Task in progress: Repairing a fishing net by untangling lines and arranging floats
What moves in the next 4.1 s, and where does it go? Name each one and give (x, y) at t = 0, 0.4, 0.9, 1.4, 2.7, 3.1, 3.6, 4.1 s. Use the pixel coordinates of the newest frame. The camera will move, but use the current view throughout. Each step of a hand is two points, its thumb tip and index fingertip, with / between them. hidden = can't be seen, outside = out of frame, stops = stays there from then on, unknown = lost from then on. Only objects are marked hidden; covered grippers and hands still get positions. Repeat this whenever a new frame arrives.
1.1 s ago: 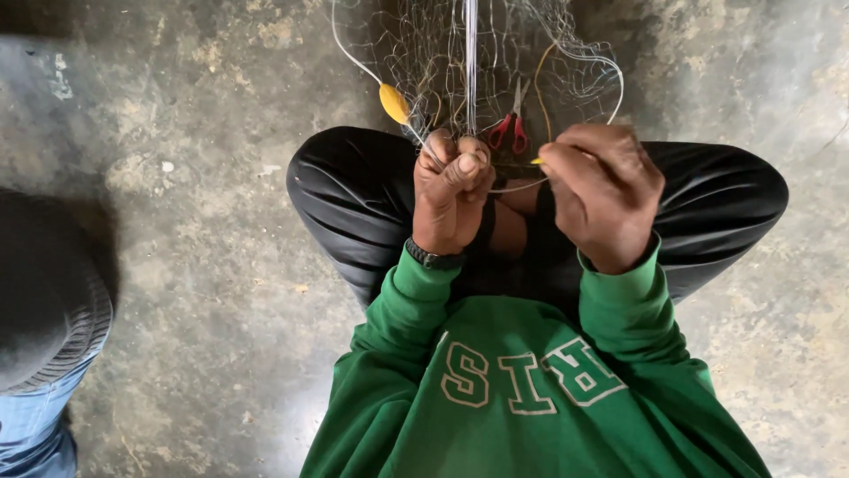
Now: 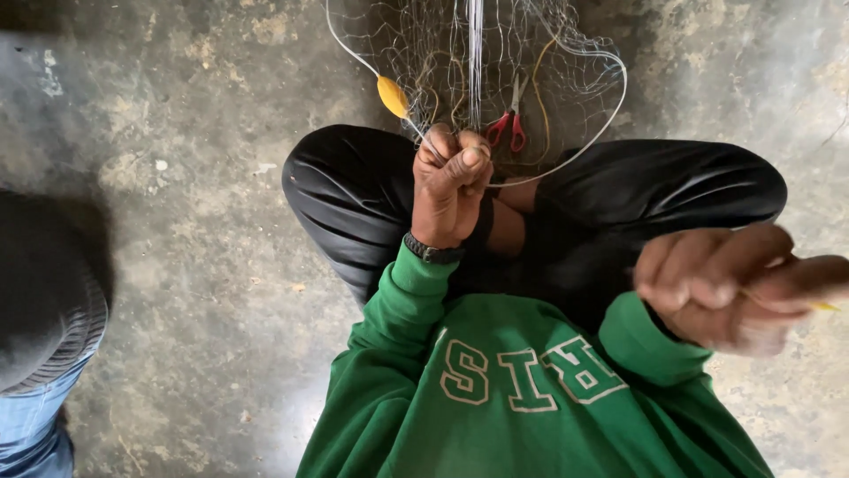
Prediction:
yellow netting needle: (803, 304) (554, 243) (535, 207) (514, 167) (516, 164) (562, 203) (546, 214) (499, 280)
fishing net: (474, 64) (474, 64) (483, 65) (492, 64) (474, 65) (477, 64) (477, 64) (486, 61)
white float rope: (544, 174) (544, 169) (535, 180) (507, 192) (511, 189) (518, 191) (541, 175) (550, 175)
left hand: (477, 156)/(444, 167) (480, 153)/(440, 168) (491, 166)/(447, 183) (495, 174)/(452, 185) (476, 158)/(445, 171) (480, 158)/(447, 170) (478, 155)/(441, 160) (504, 180)/(464, 151)
right hand: (772, 284)/(752, 288) (544, 244)/(539, 220) (539, 212)/(530, 198) (504, 172)/(507, 163) (524, 155)/(530, 157) (565, 232)/(550, 220) (545, 212)/(555, 216) (485, 302)/(465, 264)

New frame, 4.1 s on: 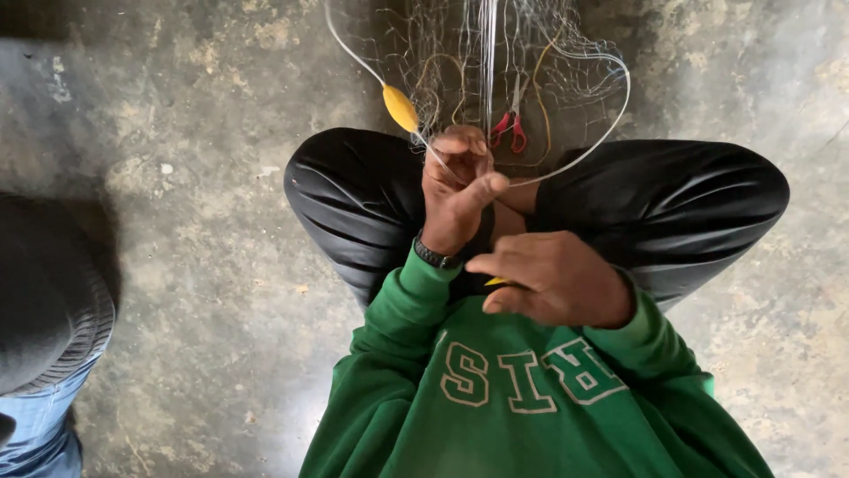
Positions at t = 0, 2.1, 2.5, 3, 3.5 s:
yellow netting needle: (499, 280) (580, 193) (515, 262) stops
yellow oval float: (401, 109) (408, 116) (383, 127) (372, 110) (367, 110)
white float rope: (549, 175) (539, 194) (487, 234) stops
left hand: (503, 181)/(463, 152) (466, 156)/(456, 143) (431, 143)/(421, 137) (448, 148)/(427, 134) (435, 142)/(418, 156)
right hand: (484, 302)/(465, 264) (583, 210)/(599, 200) (514, 261)/(506, 258) stops

